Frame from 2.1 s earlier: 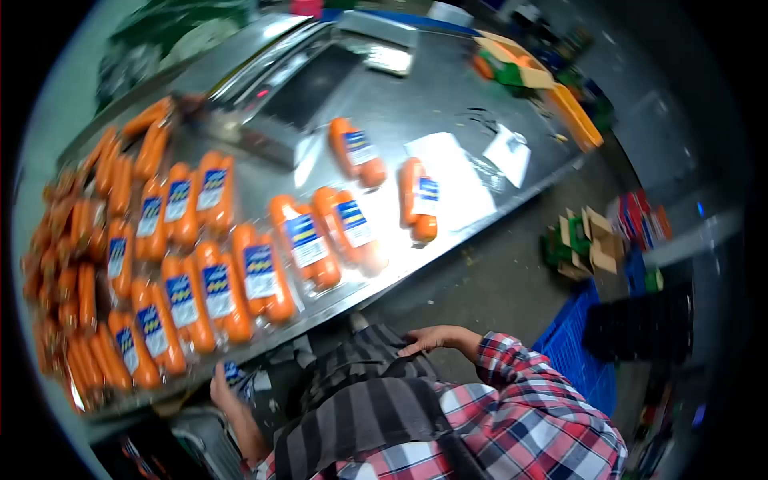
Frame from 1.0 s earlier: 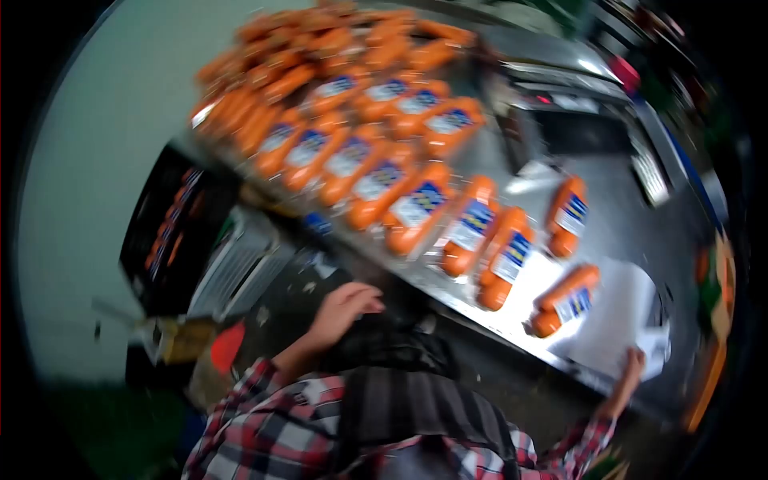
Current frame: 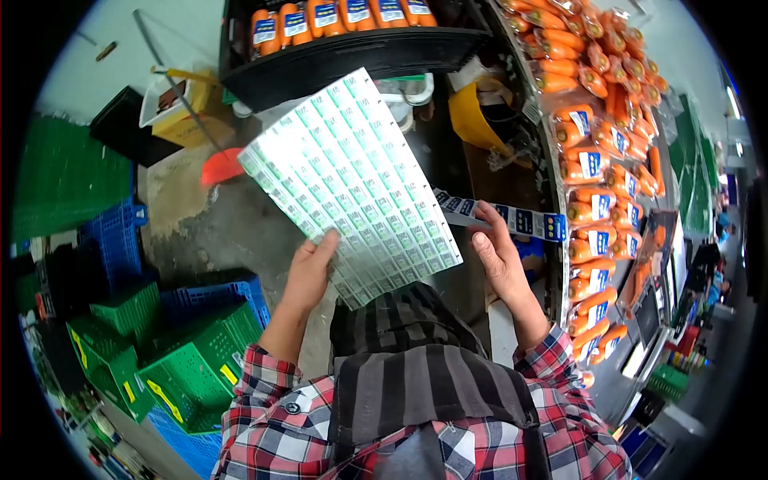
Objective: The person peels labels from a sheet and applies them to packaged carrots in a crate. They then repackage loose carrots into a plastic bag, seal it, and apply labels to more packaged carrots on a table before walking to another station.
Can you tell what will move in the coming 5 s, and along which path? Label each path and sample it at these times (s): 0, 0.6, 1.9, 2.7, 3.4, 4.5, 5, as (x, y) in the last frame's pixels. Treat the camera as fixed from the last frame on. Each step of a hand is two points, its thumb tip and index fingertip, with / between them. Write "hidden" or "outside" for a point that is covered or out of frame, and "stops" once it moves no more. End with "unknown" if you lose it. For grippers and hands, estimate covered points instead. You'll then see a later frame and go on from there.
sheet of small green labels: (354, 188) (344, 202) (253, 108) (218, 54) (219, 60) (199, 61) (213, 47)
left hand: (334, 235)/(346, 230) (325, 263)/(300, 237) (174, 122)/(176, 111) (164, 52)/(166, 52) (196, 9)/(195, 16) (172, 75)/(172, 80) unknown
right hand: (472, 241)/(483, 208) (438, 224)/(428, 185) (242, 54)/(244, 44) outside (251, 4)/(250, 4) (271, 21)/(274, 28) unknown

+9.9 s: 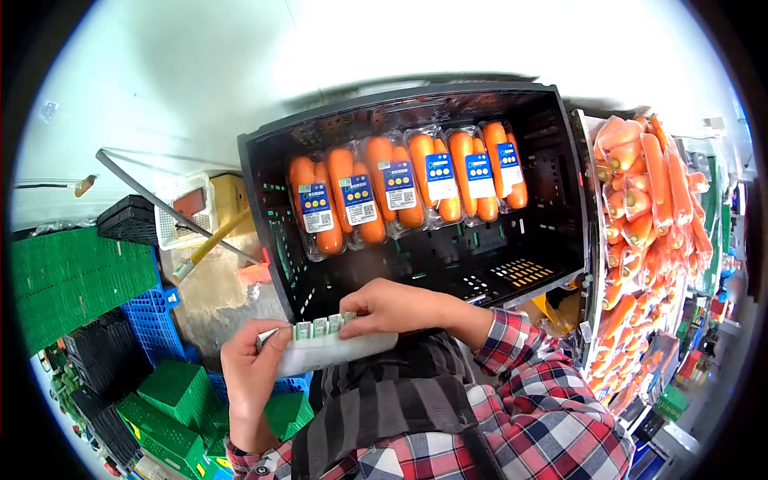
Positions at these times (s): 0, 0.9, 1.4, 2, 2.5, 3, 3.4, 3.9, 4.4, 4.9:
sheet of small green labels: (330, 343) (339, 331) (335, 331) (351, 362) (374, 361) (414, 371) (430, 379) (436, 377) (405, 379) (406, 369)
left hand: (285, 333)/(284, 328) (297, 330)/(298, 324) (308, 309)/(307, 305) (323, 336)/(321, 330) (340, 329)/(340, 324) (349, 314)/(352, 311) (347, 318)/(350, 313) (349, 324)/(352, 318) (350, 313)/(352, 311) (351, 312)/(352, 311)
right hand: (344, 337)/(348, 326) (363, 336)/(352, 315) (376, 329)/(379, 322) (427, 152)/(437, 155) (496, 140)/(505, 136) (479, 161)/(484, 160) (426, 139)/(441, 139) (441, 125)/(447, 129) (467, 152)/(477, 141) (444, 212)/(462, 209)

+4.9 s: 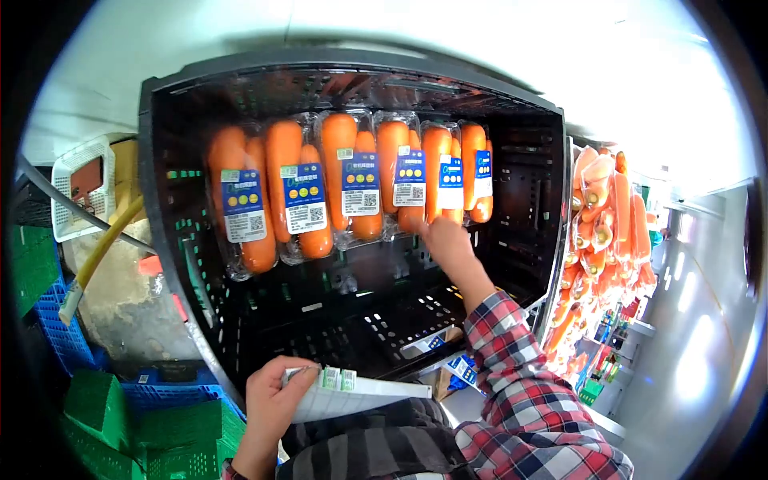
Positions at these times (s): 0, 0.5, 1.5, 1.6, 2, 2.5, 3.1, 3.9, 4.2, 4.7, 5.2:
sheet of small green labels: (348, 392) (341, 363) (312, 311) stops
plastic-wrapped carrot pack with blue label: (402, 175) (403, 176) (464, 203) (495, 228) (462, 346) (340, 444) (319, 433) outside outside outside (440, 468)
large carrot: (391, 163) (392, 162) (448, 188) (482, 205) (440, 340) (313, 431) (286, 417) (338, 471) outside outside (428, 470)
left hand: (312, 372)/(312, 369) (312, 365)/(314, 362) (286, 320)/(271, 296) (297, 321)/(278, 291) (362, 435)/(351, 383) outside outside/(180, 474) outside/(324, 462) outside outside (448, 476)/(453, 476)
right hand: (411, 224)/(428, 221) (433, 208)/(409, 223) (497, 241)/(473, 226) (531, 276)/(501, 257) (519, 407)/(463, 363) (435, 438)/(362, 385) (417, 443)/(346, 389) (493, 463)/(412, 460) (423, 474)/(385, 456) outside outside

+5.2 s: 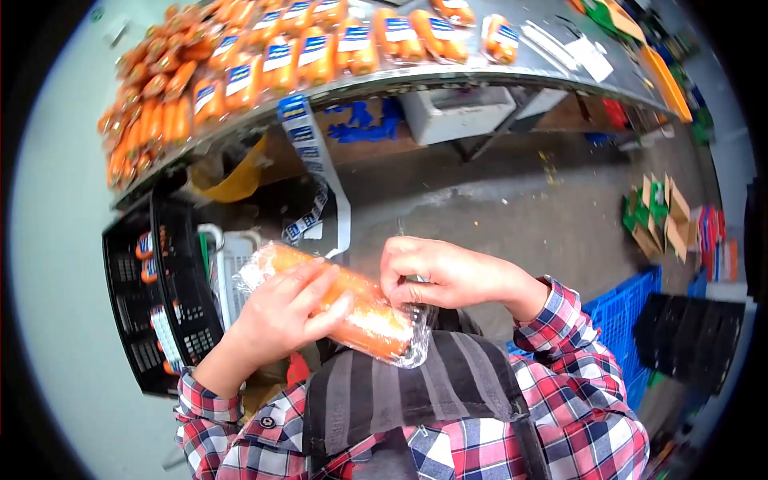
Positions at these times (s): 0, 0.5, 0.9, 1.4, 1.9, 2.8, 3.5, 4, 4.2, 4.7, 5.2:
plastic-wrapped carrot pack with blue label: (338, 304) (457, 192) (483, 111) (471, 99) (508, 92) (542, 72) (556, 81) (575, 97) (577, 95) (570, 85) (568, 88)
large carrot: (352, 319) (434, 202) (482, 125) (474, 121) (503, 114) (543, 86) (548, 92) (566, 101) (566, 100) (564, 95) (568, 90)
left hand: (323, 315)/(346, 297) (416, 212)/(441, 186) (469, 121)/(476, 125) (468, 95)/(476, 108) (503, 89)/(504, 108) (538, 75)/(540, 82) (558, 82)/(550, 90) (580, 99)/(570, 103) (581, 98)/(568, 99) (566, 88)/(560, 94) (552, 77)/(550, 93)
right hand: (394, 301)/(393, 291) (534, 204)/(528, 193) (557, 115)/(551, 117) (530, 120)/(513, 117) (549, 107)/(537, 91) (576, 83)/(568, 74) (573, 82)/(562, 72) (591, 93)/(568, 78) (590, 90)/(570, 79) (589, 84)/(573, 68) (590, 82)/(575, 68)

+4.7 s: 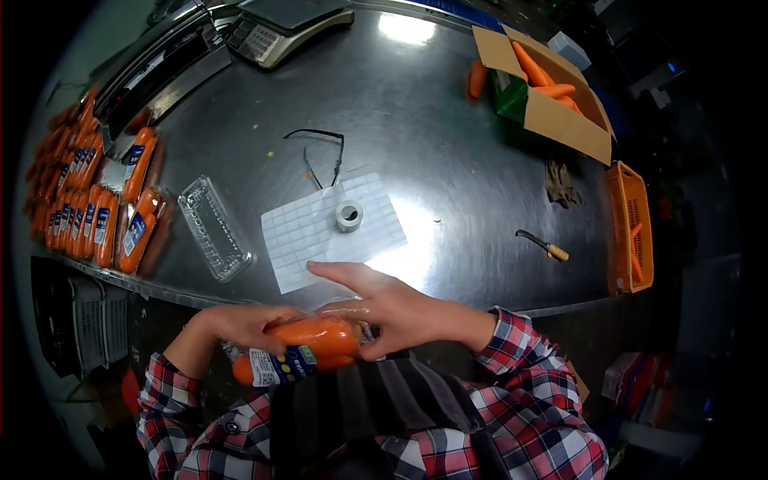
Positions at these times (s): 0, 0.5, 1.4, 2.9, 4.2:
plastic-wrapped carrot pack with blue label: (298, 349) (297, 346) (295, 351) (260, 309) (244, 274)
large carrot: (313, 336) (326, 329) (323, 335) (459, 214) (459, 214)
large thick carrot: (476, 79) (476, 79) (476, 79) (476, 79) (450, 106)
left hand: (291, 350)/(310, 329) (284, 308)/(297, 316) (284, 312)/(301, 323) (221, 289)/(244, 306) (221, 248)/(243, 263)
right hand: (362, 347)/(321, 315) (367, 345)/(342, 301) (362, 361)/(349, 315) (496, 149)/(495, 153) (461, 109)/(466, 81)

